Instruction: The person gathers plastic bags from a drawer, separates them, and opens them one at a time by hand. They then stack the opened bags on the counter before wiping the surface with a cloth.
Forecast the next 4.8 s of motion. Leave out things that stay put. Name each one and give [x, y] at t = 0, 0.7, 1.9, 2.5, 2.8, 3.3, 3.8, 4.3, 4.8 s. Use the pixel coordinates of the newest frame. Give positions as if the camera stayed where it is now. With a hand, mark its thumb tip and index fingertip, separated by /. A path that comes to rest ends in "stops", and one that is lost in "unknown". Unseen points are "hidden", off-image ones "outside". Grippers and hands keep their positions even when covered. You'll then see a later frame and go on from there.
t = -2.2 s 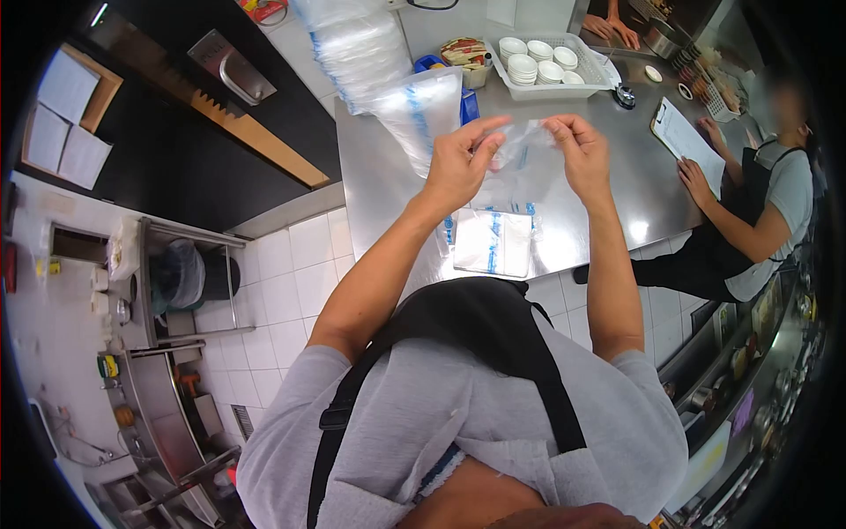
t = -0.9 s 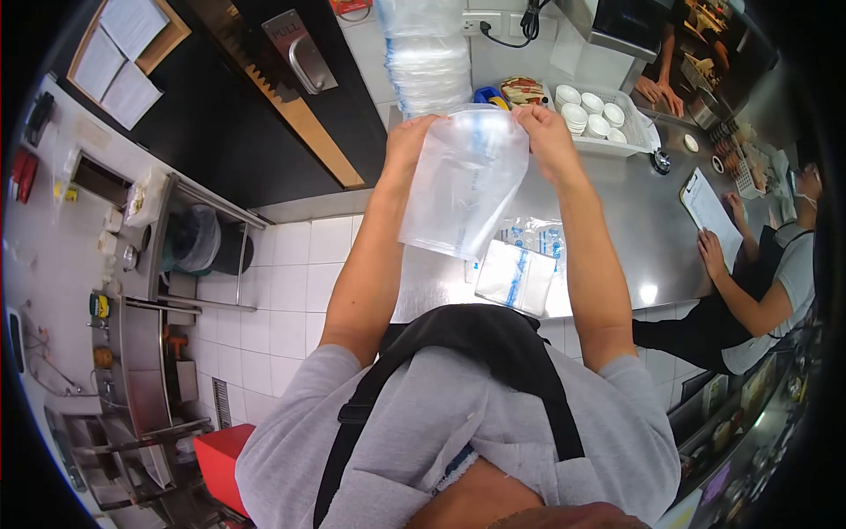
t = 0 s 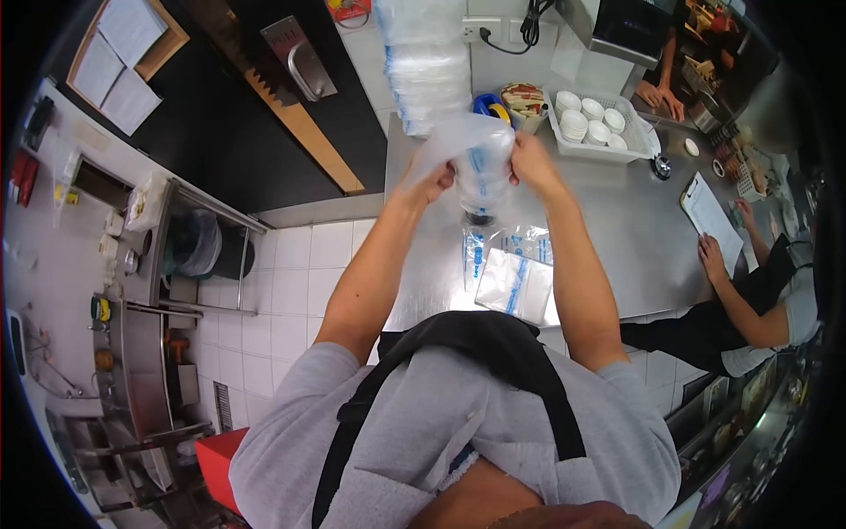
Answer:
stack of flat folded plastic bags: [514, 284] [514, 284] [514, 284] [512, 267] [510, 262] [510, 274] stops
left hand: [466, 155]/[473, 157] [495, 193]/[487, 161] [474, 197]/[459, 163] [492, 289]/[500, 263] [489, 269]/[491, 262] [495, 259]/[495, 253] [496, 250]/[494, 245] [502, 246]/[497, 241] [517, 285]/[526, 258]
right hand: [505, 141]/[501, 153] [467, 206]/[490, 159] [489, 206]/[498, 165] [523, 271]/[524, 263] [515, 286]/[518, 270] [516, 268]/[521, 268] [528, 256]/[528, 256] [530, 254]/[534, 255] [533, 248]/[535, 245]

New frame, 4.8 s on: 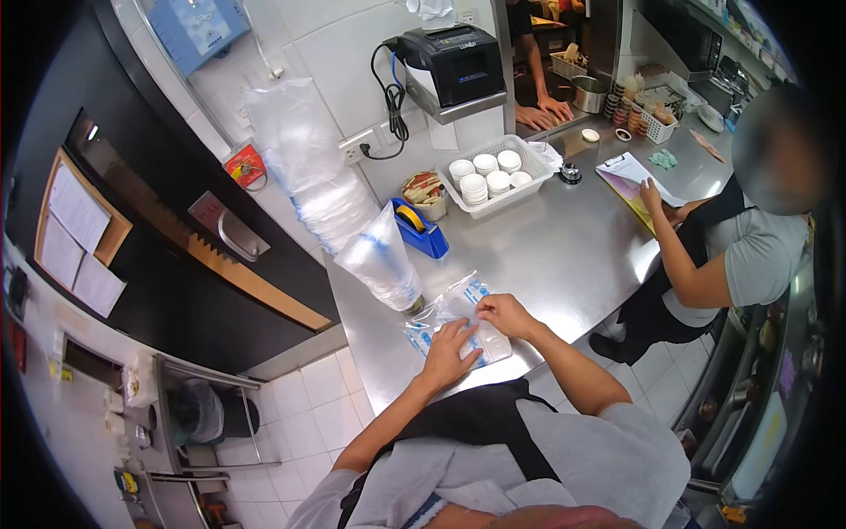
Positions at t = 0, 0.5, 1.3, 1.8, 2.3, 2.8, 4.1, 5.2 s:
clear plastic bag with blue stripe: [473, 331] [472, 329] [474, 253] [469, 340] [462, 338] [438, 315] [412, 348] [382, 248]
left hand: [479, 353]/[475, 327] [479, 359]/[473, 325] [474, 345]/[473, 323] [432, 304]/[426, 303] [419, 299]/[428, 296] [371, 289]/[386, 293] [389, 322]/[395, 327] [362, 283]/[366, 288]
right hand: [478, 316]/[480, 312] [477, 312]/[473, 307] [479, 216]/[481, 219] [456, 298]/[460, 296] [472, 293]/[471, 296] [478, 286]/[477, 290] [444, 279]/[443, 284] [407, 260]/[405, 260]

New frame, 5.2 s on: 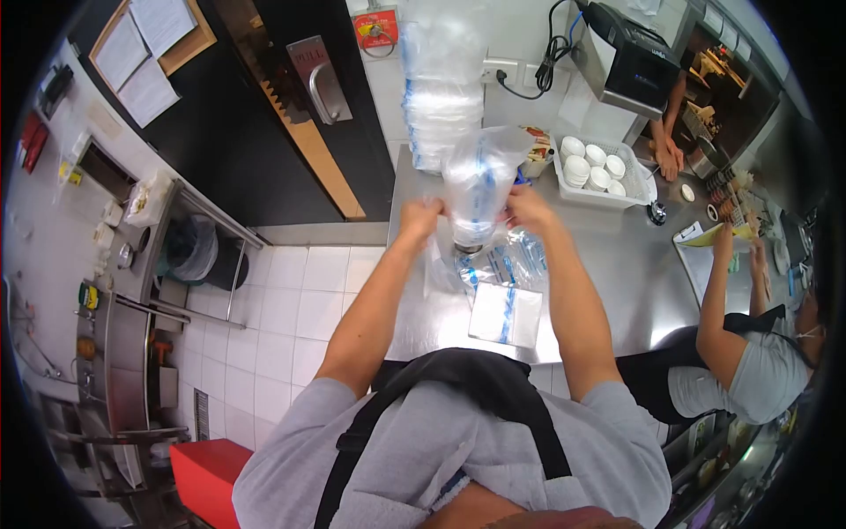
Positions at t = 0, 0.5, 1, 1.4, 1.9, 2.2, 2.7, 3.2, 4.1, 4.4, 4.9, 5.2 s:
clear plastic bag with blue stripe: [481, 175] [481, 187] stops
clear plastic bag with blue stripe: hidden hidden hidden [466, 268] [465, 261] [472, 265] [485, 285] [489, 289] [480, 296] [479, 300] [488, 299] [471, 280]
left hand: [441, 197]/[441, 204] [472, 218]/[463, 199] [456, 212]/[445, 206] [445, 227]/[456, 224] [423, 234]/[435, 232] [417, 252]/[411, 239] [478, 261]/[481, 256] [486, 264]/[479, 261] [491, 258]/[483, 267] [493, 259]/[493, 260] [512, 273]/[510, 261] [443, 231]/[443, 231]
right hand: [496, 199]/[492, 198] [466, 236]/[469, 192] [483, 249]/[499, 215] [477, 269]/[475, 260] [506, 286]/[504, 280] [537, 256]/[533, 253] [511, 282]/[514, 276] [523, 266]/[519, 264] [512, 266]/[510, 269] [508, 265]/[503, 258] [501, 279]/[503, 270] [507, 308]/[507, 300]

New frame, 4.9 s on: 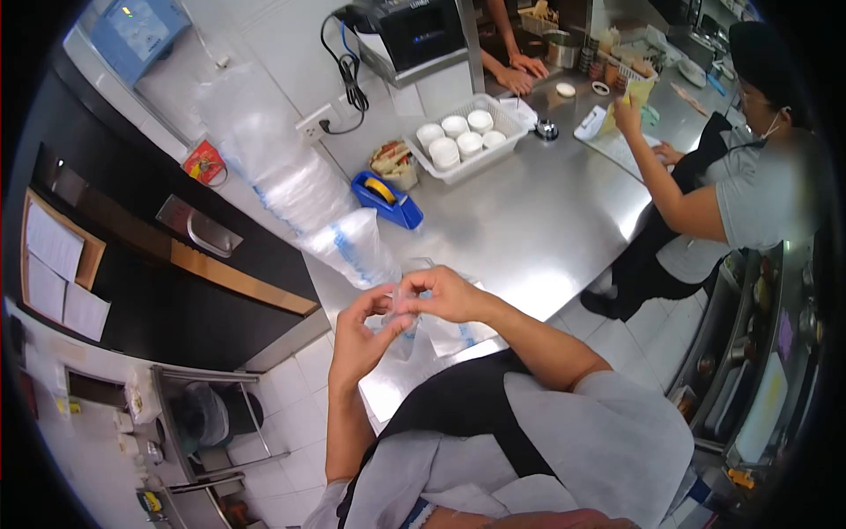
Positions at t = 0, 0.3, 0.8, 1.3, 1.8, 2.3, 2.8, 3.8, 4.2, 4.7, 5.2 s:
clear plastic bag with blue stripe: [400, 337] [381, 328] [400, 355] [397, 344] [386, 335] [376, 345] [358, 319] [354, 237] [345, 248] [331, 264] [343, 250]
left hand: [403, 305]/[395, 295] [324, 310]/[326, 309] [396, 322]/[385, 306] [387, 305]/[388, 313] [368, 295]/[380, 297] [367, 306]/[359, 314] [351, 299]/[357, 305] [333, 264]/[343, 266] [361, 261]/[350, 241] [372, 287]/[329, 261] [382, 293]/[357, 276]
right hand: [402, 312]/[402, 302] [432, 328]/[430, 320] [406, 318]/[408, 314] [420, 279]/[418, 279] [418, 267]/[418, 275] [413, 273]/[418, 286] [395, 261]/[396, 271] [382, 239]/[385, 245] [357, 288]/[353, 246] [365, 259]/[364, 217] [401, 299]/[396, 261]

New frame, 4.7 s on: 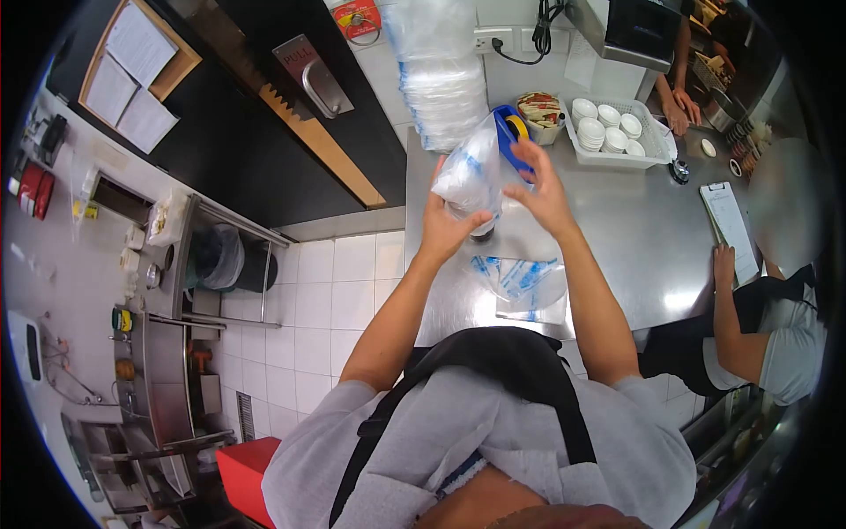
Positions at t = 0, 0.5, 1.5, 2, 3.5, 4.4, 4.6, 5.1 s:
clear plastic bag with blue stripe: hidden hidden [534, 290] [534, 290] [528, 279] [534, 281] [539, 277] [557, 218]
left hand: [491, 217]/[457, 171] [485, 227]/[465, 198] [514, 278]/[521, 255] [515, 312]/[528, 278] [522, 272]/[510, 246] [518, 299]/[525, 279] [516, 298]/[526, 274] [524, 312]/[539, 277]
right hand: [502, 188]/[517, 149] [498, 243]/[508, 205] [548, 272]/[551, 253] [543, 289]/[546, 279] [538, 284]/[547, 286] [544, 264]/[548, 270] [550, 260]/[551, 266] [593, 185]/[590, 184]

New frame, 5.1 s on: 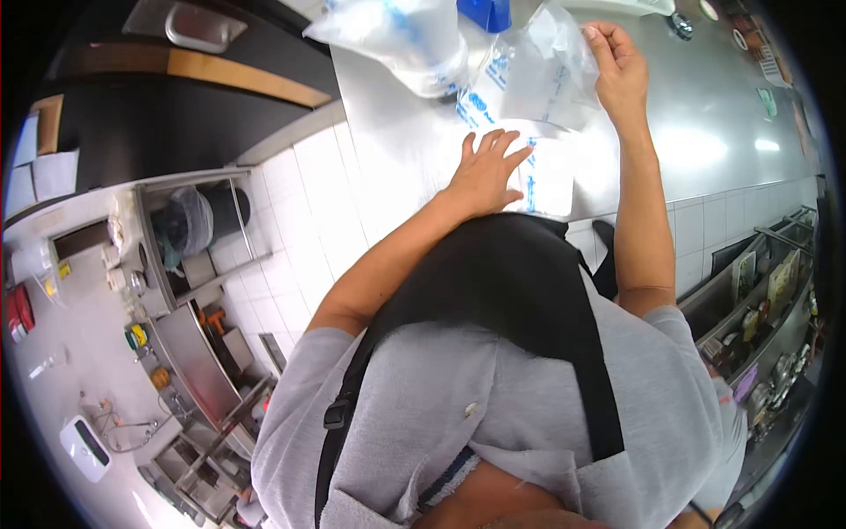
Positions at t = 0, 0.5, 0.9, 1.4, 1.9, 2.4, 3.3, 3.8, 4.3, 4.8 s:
clear plastic bag with blue stripe: [542, 73] [562, 103] [565, 109] [546, 133] [501, 122] [435, 119] [407, 47] [404, 23] [411, 30] [419, 39]
left hand: [517, 195]/[530, 149] [557, 111]/[546, 65] [544, 100]/[525, 100] [531, 130]/[536, 118] [390, 52]/[425, 51] [289, 111]/[302, 132] [327, 5]/[336, 2] [366, 48]/[371, 49] [396, 44]/[375, 27] [423, 84]/[373, 52]
right hand: [591, 30]/[584, 29] [568, 68]/[559, 52] [615, 119]/[606, 111] [571, 121]/[588, 129] [602, 64]/[576, 88] [532, 48]/[518, 62] outside [457, 13]/[448, 6] [430, 69]/[425, 4] [440, 113]/[465, 29]

